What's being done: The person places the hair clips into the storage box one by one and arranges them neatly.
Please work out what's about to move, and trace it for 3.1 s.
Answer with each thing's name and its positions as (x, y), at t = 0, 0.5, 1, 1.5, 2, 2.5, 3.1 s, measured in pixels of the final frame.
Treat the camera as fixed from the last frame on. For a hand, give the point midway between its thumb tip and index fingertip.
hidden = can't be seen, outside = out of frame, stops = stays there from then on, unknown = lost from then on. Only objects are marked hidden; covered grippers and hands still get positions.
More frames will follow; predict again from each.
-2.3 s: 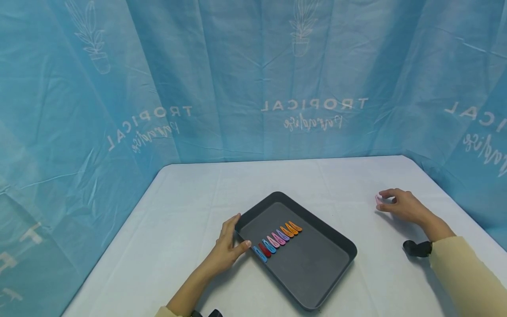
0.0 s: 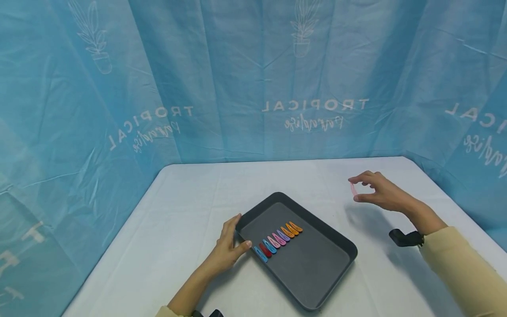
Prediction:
light pink hair clip: (353, 189) (330, 193) (309, 200) (301, 211) (301, 218) (300, 222) hidden
right hand: (344, 190) (322, 194) (300, 201) (293, 210) (292, 217) (291, 222) unknown

